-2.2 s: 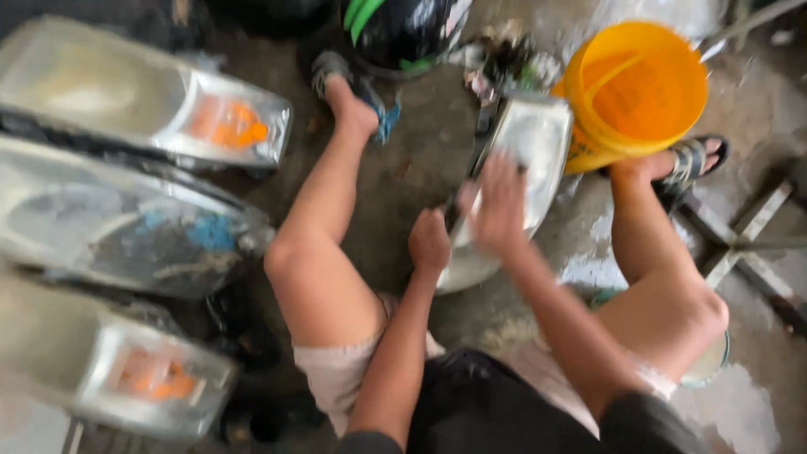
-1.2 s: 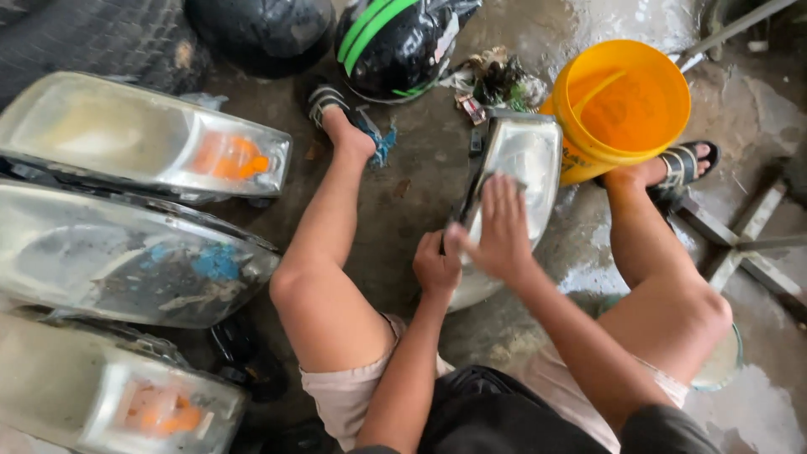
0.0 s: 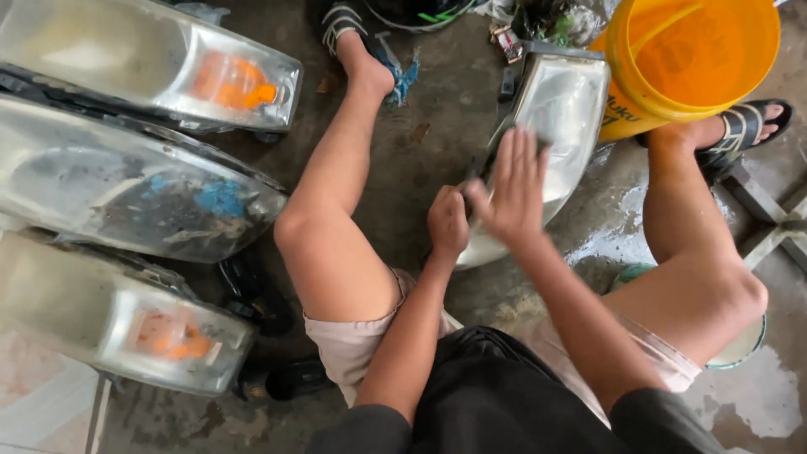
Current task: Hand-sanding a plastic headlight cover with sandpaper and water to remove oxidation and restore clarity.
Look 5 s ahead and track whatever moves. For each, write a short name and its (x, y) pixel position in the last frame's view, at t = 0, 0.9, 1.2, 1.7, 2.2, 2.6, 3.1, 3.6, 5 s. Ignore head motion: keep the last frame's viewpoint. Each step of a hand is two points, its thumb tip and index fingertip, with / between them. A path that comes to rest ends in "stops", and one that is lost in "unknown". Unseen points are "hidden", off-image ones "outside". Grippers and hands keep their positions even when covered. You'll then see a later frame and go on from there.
clear plastic car headlight: (540, 158) (534, 162) (536, 160) (535, 161) (540, 164) (536, 163) (536, 175) (526, 170) (534, 164)
small dark sandpaper piece: (526, 148) (506, 228) (528, 219) (569, 191) (560, 199) (567, 171) (547, 191) (518, 209) (533, 145)
left hand: (455, 193)/(474, 194) (492, 205)/(471, 183) (491, 202)/(471, 186) (494, 206)/(473, 190) (498, 202)/(481, 190) (494, 201)/(477, 189) (494, 203)/(480, 196) (494, 155)/(469, 148) (502, 174)/(490, 139)
right hand: (469, 187)/(505, 139) (470, 245)/(515, 211) (479, 240)/(531, 204) (516, 215)/(563, 188) (512, 224)/(554, 194) (511, 212)/(553, 173) (497, 224)/(530, 184) (482, 243)/(507, 201) (494, 195)/(521, 136)

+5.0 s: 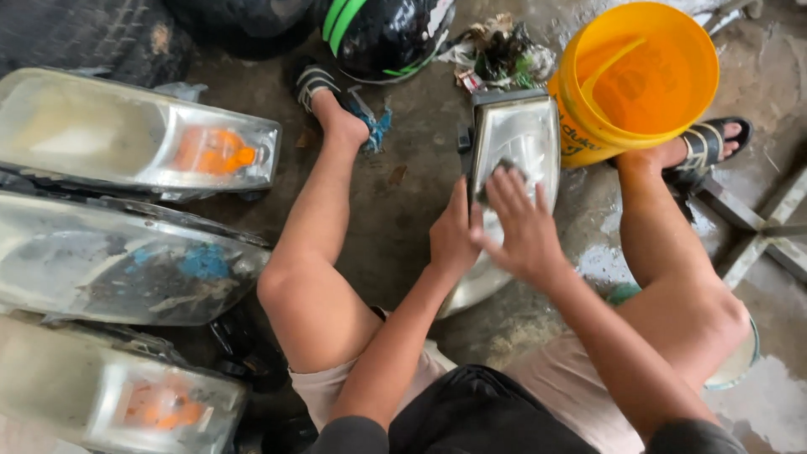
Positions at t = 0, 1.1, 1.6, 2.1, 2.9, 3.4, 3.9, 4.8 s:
clear plastic car headlight: (507, 199) (508, 203) (504, 197) (501, 201) (494, 196) (490, 198) (491, 202) (502, 200)
small dark sandpaper piece: (502, 183) (541, 114) (542, 173) (539, 213) (533, 219) (532, 200) (531, 134) (540, 220)
left hand: (478, 212)/(463, 180) (511, 233)/(460, 175) (514, 224)/(457, 172) (508, 224)/(451, 173) (497, 221)/(440, 170) (494, 213)/(436, 169) (492, 219)/(436, 172) (504, 217)/(451, 165)
right hand: (471, 233)/(490, 176) (519, 118)/(532, 102) (521, 193)/(534, 156) (523, 227)/(544, 189) (518, 243)/(531, 203) (505, 223)/(530, 182) (521, 145)/(527, 126) (518, 239)/(538, 200)

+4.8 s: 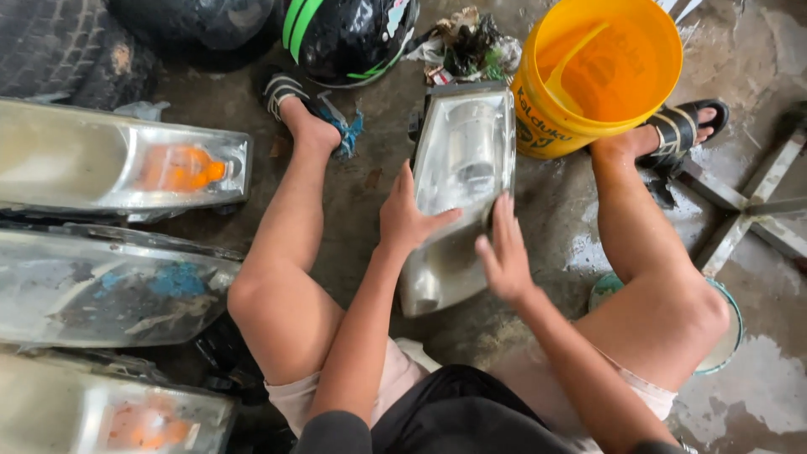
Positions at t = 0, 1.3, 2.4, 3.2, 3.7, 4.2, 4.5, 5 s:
clear plastic car headlight: (459, 195) (469, 201) (483, 201) (488, 198) (487, 206) (478, 197) (467, 198) (466, 199)
small dark sandpaper piece: (497, 213) (499, 130) (503, 110) (469, 195) (472, 117) (478, 97) (466, 176) (495, 130)
left hand: (460, 213)/(406, 162) (478, 231)/(423, 175) (490, 239)/(436, 180) (477, 227)/(436, 185) (494, 242)/(438, 184) (487, 235)/(431, 179) (468, 227)/(421, 175) (475, 220)/(421, 166)
right hand: (476, 234)/(495, 193) (475, 136)/(495, 107) (473, 122)/(497, 96) (428, 239)/(453, 184) (440, 145)/(470, 108) (452, 111)/(477, 88) (434, 211)/(454, 165) (455, 145)/(482, 113)

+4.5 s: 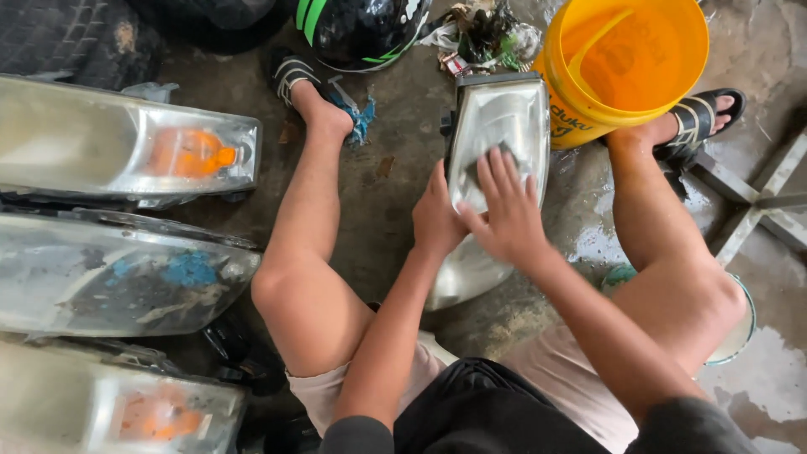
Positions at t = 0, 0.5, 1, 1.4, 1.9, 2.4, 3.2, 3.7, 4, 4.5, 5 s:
small dark sandpaper piece: (493, 166) (521, 120) (531, 86) (529, 183) (536, 118) (532, 161) (501, 226) (497, 217) (493, 202) (483, 211) (473, 221)
left hand: (490, 219)/(442, 164) (500, 212)/(443, 155) (491, 213)/(440, 155) (493, 206)/(440, 153) (496, 208)/(440, 156) (489, 201)/(436, 152) (470, 184)/(433, 159) (448, 175)/(438, 153) (442, 172)/(435, 149) (451, 177)/(443, 155) (451, 177)/(443, 156)
right hand: (459, 201)/(481, 155) (480, 134)/(508, 102) (513, 95)/(527, 75) (504, 202)/(530, 159) (516, 125)/(532, 100) (507, 182)/(530, 147) (460, 258)/(496, 212) (457, 255)/(488, 204) (452, 247)/(479, 191) (448, 254)/(469, 203) (438, 261)/(458, 210)

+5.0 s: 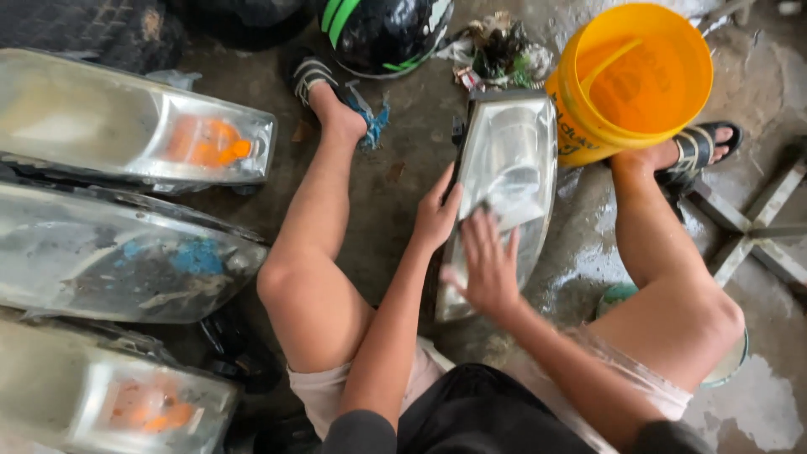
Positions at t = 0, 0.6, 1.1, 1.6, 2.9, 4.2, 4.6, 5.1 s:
small dark sandpaper piece: (479, 227) (464, 240) (460, 225) (479, 255) (531, 202) (540, 146) (515, 187) (491, 195)
left hand: (461, 182)/(454, 162) (434, 171)/(454, 157) (422, 164)/(453, 152) (461, 180)/(448, 161) (487, 206)/(447, 163) (467, 206)/(454, 167) (456, 198)/(458, 168) (449, 199)/(461, 171)
right hand: (442, 263)/(465, 215) (428, 286)/(450, 233) (426, 272)/(448, 220) (441, 289)/(471, 237) (489, 229)/(525, 186) (513, 170)/(527, 134) (482, 218)/(505, 170) (464, 227)/(479, 178)

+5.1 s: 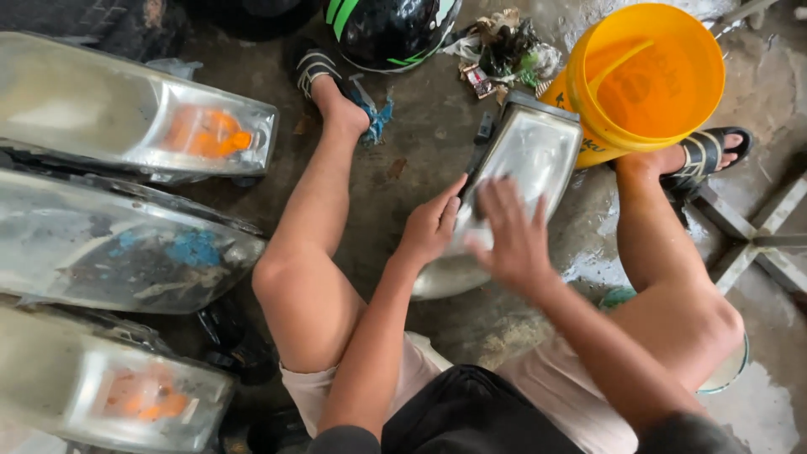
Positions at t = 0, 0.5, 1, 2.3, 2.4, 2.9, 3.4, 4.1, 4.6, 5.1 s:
small dark sandpaper piece: (494, 198) (460, 257) (508, 155) (527, 161) (540, 135) (532, 157) (530, 186) (539, 159) (541, 208) (548, 116)
left hand: (451, 201)/(464, 173) (429, 195)/(465, 175) (430, 186)/(467, 168) (485, 207)/(457, 176) (491, 213)/(457, 175) (504, 237)/(466, 175) (505, 230)/(469, 171) (507, 234)/(466, 174) (510, 229)/(470, 168) (510, 227)/(467, 168)
right hand: (466, 230)/(482, 180) (428, 313)/(443, 251) (460, 189)/(495, 143) (493, 187)/(523, 145) (502, 152)/(529, 119) (503, 182)/(520, 144) (498, 211)/(524, 167) (511, 180)/(531, 142) (514, 225)/(542, 182) (541, 125)/(552, 101)

